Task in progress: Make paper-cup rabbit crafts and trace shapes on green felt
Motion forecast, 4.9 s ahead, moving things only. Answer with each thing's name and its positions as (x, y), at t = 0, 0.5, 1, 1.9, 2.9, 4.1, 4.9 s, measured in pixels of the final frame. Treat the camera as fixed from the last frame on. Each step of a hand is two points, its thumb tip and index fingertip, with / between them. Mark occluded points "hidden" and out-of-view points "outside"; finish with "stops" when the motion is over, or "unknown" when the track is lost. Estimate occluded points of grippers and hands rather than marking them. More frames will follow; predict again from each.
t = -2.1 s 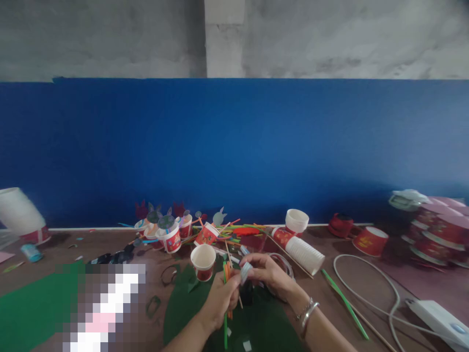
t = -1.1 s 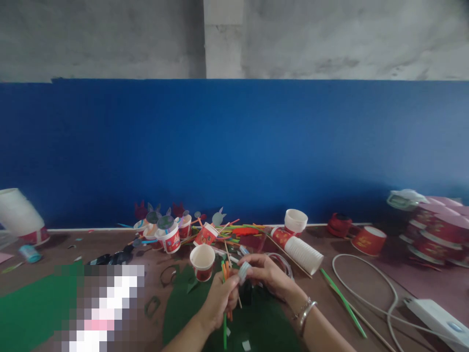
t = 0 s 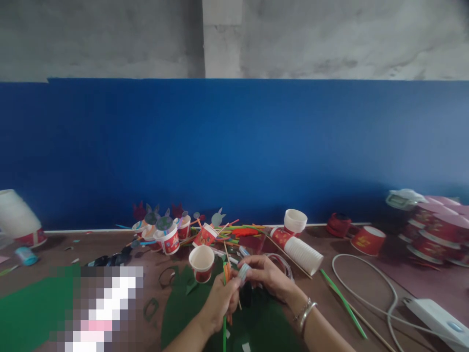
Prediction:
small roll of clear tape: (244, 272) (244, 273) (244, 272) (242, 270) (243, 271) (248, 281) (248, 282)
right hand: (244, 274)/(239, 268) (244, 275)/(239, 269) (243, 274)/(238, 270) (246, 271)/(237, 261) (244, 275)/(241, 266) (253, 281)/(246, 277) (253, 279)/(250, 284)

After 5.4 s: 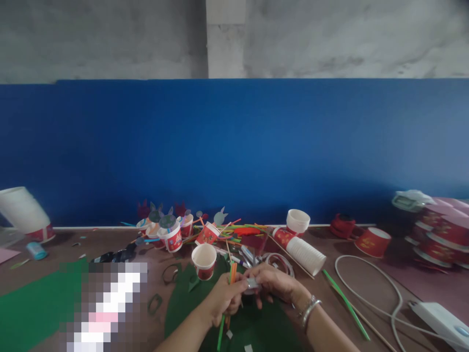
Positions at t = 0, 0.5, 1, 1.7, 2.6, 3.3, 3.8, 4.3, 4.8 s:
bundle of green and orange straws: (228, 298) (227, 298) (226, 297) (227, 297) (223, 288) (218, 286) stops
small roll of clear tape: (251, 284) (251, 281) (251, 283) (251, 285) (246, 270) (247, 273) (244, 273) stops
left hand: (249, 279)/(244, 286) (247, 278)/(241, 283) (248, 279)/(241, 285) (248, 281)/(243, 287) (241, 270)/(236, 273) (244, 278)/(241, 275) (237, 276)/(238, 275) (237, 276)/(236, 272) (244, 272)/(239, 270)
right hand: (257, 283)/(250, 291) (256, 282)/(252, 290) (256, 284)/(251, 289) (257, 283)/(252, 290) (248, 275)/(245, 273) (248, 283)/(242, 268) (242, 283)/(240, 271) (242, 278)/(240, 269) (244, 278)/(240, 268)

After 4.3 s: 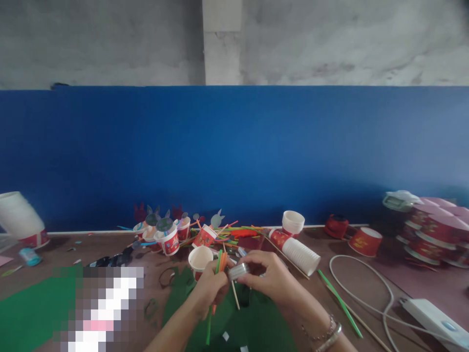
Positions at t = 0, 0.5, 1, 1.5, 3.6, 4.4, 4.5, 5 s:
right hand: (238, 279)/(236, 270) (239, 279)/(236, 270) (238, 280)/(236, 272) (237, 279)/(235, 270) (243, 273)/(236, 262) stops

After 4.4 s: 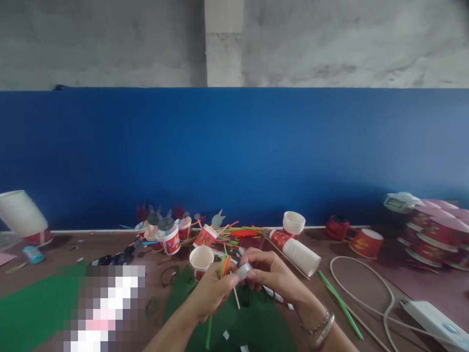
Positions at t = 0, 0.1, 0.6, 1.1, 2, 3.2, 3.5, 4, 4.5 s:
bundle of green and orange straws: (217, 290) (217, 290) (217, 289) (212, 278) (214, 279) (213, 280) (214, 280) (216, 285) (217, 284)
small roll of clear tape: (243, 271) (244, 271) (244, 270) (241, 259) (241, 258) (247, 267) (249, 267) (253, 263) (256, 265)
left hand: (243, 274)/(238, 281) (244, 273)/(237, 281) (240, 273)/(236, 279) (234, 255)/(227, 258) (236, 255)/(228, 262) (236, 262)/(230, 268) (238, 257)/(231, 263) (238, 261)/(239, 261) (236, 261)/(235, 257)
right hand: (246, 275)/(241, 270) (246, 276)/(242, 272) (246, 273)/(241, 269) (240, 264)/(239, 256) (240, 266)/(237, 261) (240, 272)/(238, 261) (244, 263)/(238, 266) (248, 259)/(244, 258) (254, 264)/(249, 266)

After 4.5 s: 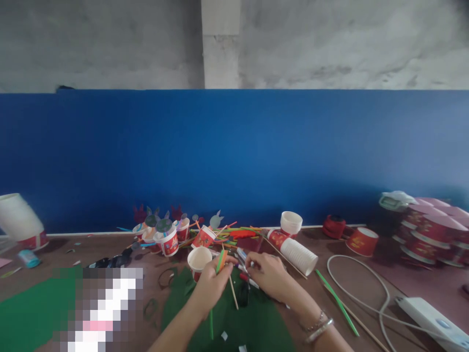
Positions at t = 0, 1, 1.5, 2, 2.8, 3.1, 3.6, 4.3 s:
bundle of green and orange straws: (215, 285) (227, 299) (225, 291) (221, 286) (220, 289) (221, 289) (217, 287) (214, 280)
small roll of clear tape: (254, 265) (244, 258) (245, 256) (243, 267) (244, 274) (245, 276) (244, 273) (240, 274)
left hand: (233, 261)/(233, 257) (249, 276)/(247, 292) (243, 268)/(242, 283) (236, 265)/(238, 268) (233, 270)/(237, 275) (234, 272)/(237, 277) (237, 271)/(235, 286) (231, 258)/(229, 272)
right hand: (252, 264)/(247, 266) (239, 255)/(241, 253) (243, 250)/(244, 252) (239, 263)/(239, 267) (235, 263)/(239, 269) (235, 264)/(239, 269) (239, 267)/(236, 266) (237, 262)/(234, 259)

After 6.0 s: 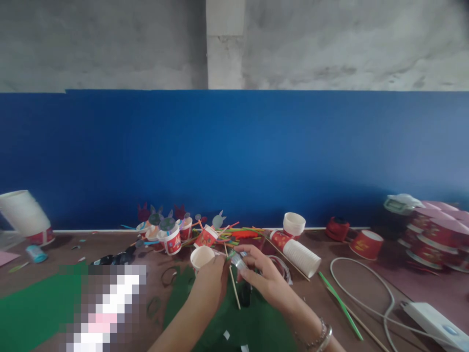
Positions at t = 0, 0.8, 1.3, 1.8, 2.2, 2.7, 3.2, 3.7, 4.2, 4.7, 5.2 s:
left hand: (226, 261)/(230, 269) (230, 261)/(231, 274) (226, 269)/(231, 270) (225, 267)/(232, 251) (228, 259)/(229, 269) (230, 256)/(230, 270) (232, 257)/(233, 272) (232, 257)/(232, 271) (234, 256)/(234, 268) (231, 256)/(232, 268) (230, 257)/(230, 270)
right hand: (239, 267)/(235, 251) (240, 269)/(231, 256) (246, 275)/(231, 256) (242, 270)/(235, 247) stops

